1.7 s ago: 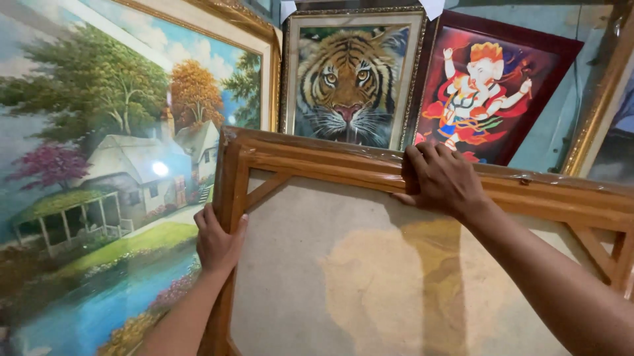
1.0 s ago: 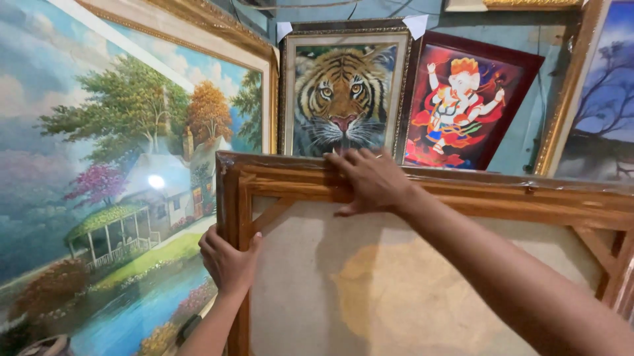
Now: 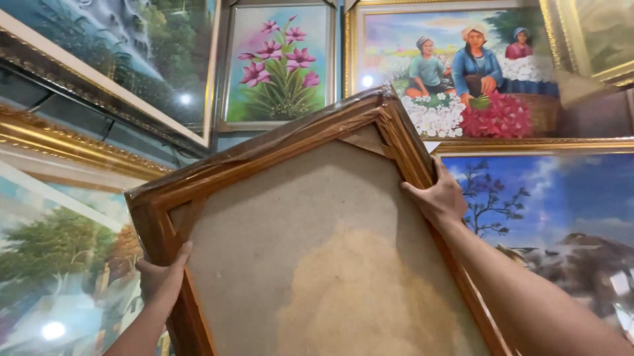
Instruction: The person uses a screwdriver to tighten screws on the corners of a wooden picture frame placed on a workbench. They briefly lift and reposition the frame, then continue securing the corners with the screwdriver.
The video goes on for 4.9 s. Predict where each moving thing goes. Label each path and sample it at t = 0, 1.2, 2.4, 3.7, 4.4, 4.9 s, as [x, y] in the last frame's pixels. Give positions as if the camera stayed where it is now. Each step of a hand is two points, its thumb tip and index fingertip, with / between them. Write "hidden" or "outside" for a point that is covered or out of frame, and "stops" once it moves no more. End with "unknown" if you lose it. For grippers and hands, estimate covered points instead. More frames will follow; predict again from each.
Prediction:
large plastic-wrapped wooden picture frame: [332, 287] outside outside [347, 343] [344, 315] outside
left hand: [188, 242]/[144, 263] [255, 273]/[219, 271] [257, 275]/[227, 275] [252, 349]/[199, 332] [230, 313]/[189, 308] [279, 284]/[247, 244]
right hand: [402, 182]/[432, 157] [438, 287]/[469, 287] [439, 298]/[465, 300] [315, 244]/[320, 201] [383, 189]/[405, 154] [485, 309]/[528, 305]

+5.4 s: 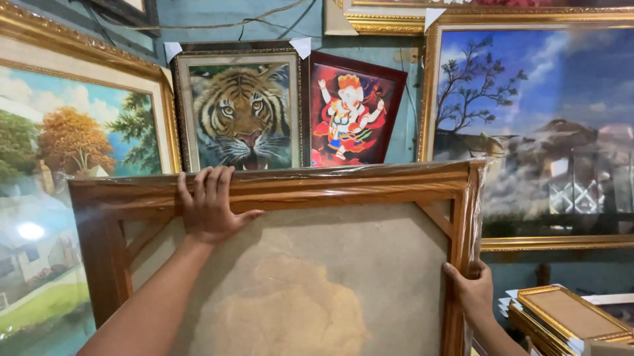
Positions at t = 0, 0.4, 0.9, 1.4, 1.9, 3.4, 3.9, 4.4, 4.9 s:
large plastic-wrapped wooden picture frame: [287, 302] [296, 306] [304, 296] [305, 293] [299, 314] outside outside stops
left hand: [264, 214]/[230, 169] [265, 219]/[233, 174] [103, 247]/[70, 253] [114, 304]/[111, 333] [144, 331]/outside outside outside outside outside
right hand: [447, 264]/[474, 261] [447, 264]/[480, 263] [475, 252]/[478, 254] [488, 279]/[489, 304] [458, 312]/[478, 352] outside outside outside outside

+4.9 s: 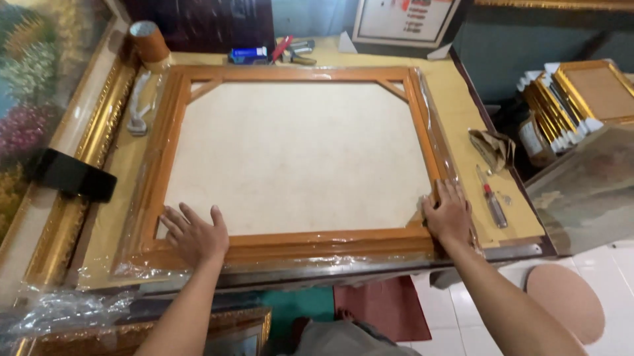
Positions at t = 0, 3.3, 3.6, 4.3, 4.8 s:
large plastic-wrapped wooden picture frame: [297, 153] [445, 174] [445, 174] [393, 178] [359, 173]
screwdriver with red and dark handle: [490, 198] [490, 198] [486, 198] [499, 242] [447, 196]
left hand: [214, 209]/[181, 207] outside/[375, 351] [497, 323]/[478, 319] [453, 271]/[442, 221] [336, 229]/[290, 260]
right hand: [425, 198]/[438, 181] [554, 238]/[538, 230] [513, 213]/[506, 188] [529, 257]/[514, 250] [459, 219]/[465, 206]

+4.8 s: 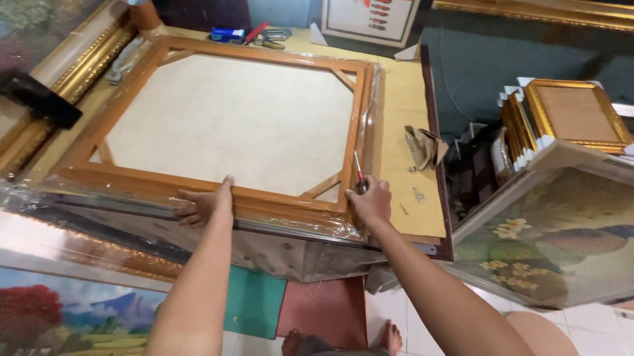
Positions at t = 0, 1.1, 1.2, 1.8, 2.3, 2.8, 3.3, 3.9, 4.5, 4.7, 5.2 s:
large plastic-wrapped wooden picture frame: [233, 121] [255, 120] [256, 121] [265, 118] [263, 119] [266, 115] [274, 118] [283, 123] [279, 118] [281, 116] [286, 105]
screwdriver with red and dark handle: [362, 182] [395, 184] [395, 184] [429, 212] [423, 238] [426, 249] [430, 239] [427, 240] [428, 236] [429, 237] [422, 241]
left hand: [232, 182]/[181, 197] [263, 186]/[214, 191] [262, 186]/[214, 191] [360, 244]/[369, 209] [373, 236]/[372, 201] [400, 219]/[373, 199] stops
right hand: [347, 196]/[360, 188] [364, 195]/[395, 189] [365, 194]/[396, 188] [411, 219]/[415, 214] [417, 242]/[418, 236] [426, 257]/[420, 240] [431, 241]/[421, 231] [427, 244]/[417, 229] [436, 242]/[423, 232] [437, 238]/[424, 229] [417, 247]/[410, 232]

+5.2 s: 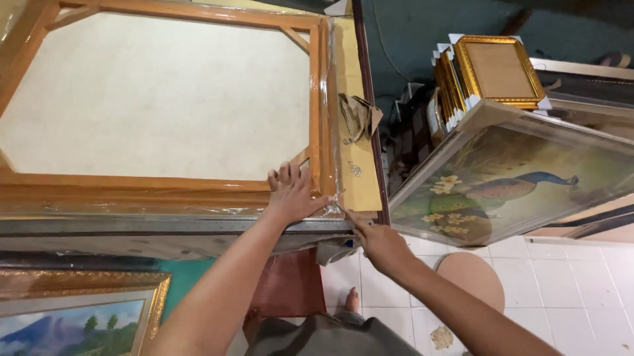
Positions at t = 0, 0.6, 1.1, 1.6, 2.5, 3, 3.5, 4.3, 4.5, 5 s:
screwdriver with red and dark handle: [355, 226] [346, 233] [343, 234] [344, 236] [343, 191] [362, 221] [360, 227] [361, 219] [361, 218] [355, 226]
right hand: [351, 233]/[344, 216] [343, 241]/[344, 217] [341, 238]/[344, 215] [343, 241]/[346, 216] [335, 201]/[336, 186] [368, 226]/[360, 213] [366, 228]/[355, 218] [369, 221]/[354, 214] [369, 221]/[356, 215] [356, 236]/[347, 215]

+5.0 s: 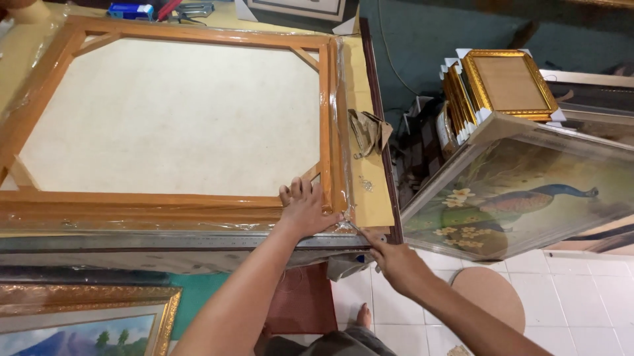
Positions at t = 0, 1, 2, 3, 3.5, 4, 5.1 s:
screwdriver with red and dark handle: [369, 240] [377, 230] [362, 211] [366, 210] [365, 207] [364, 211] [358, 205]
right hand: [370, 250]/[361, 229] [356, 238]/[362, 232] [347, 219]/[355, 217] [351, 223]/[350, 219] [348, 218]/[350, 218] [351, 222]/[351, 219] [346, 215]/[348, 208]

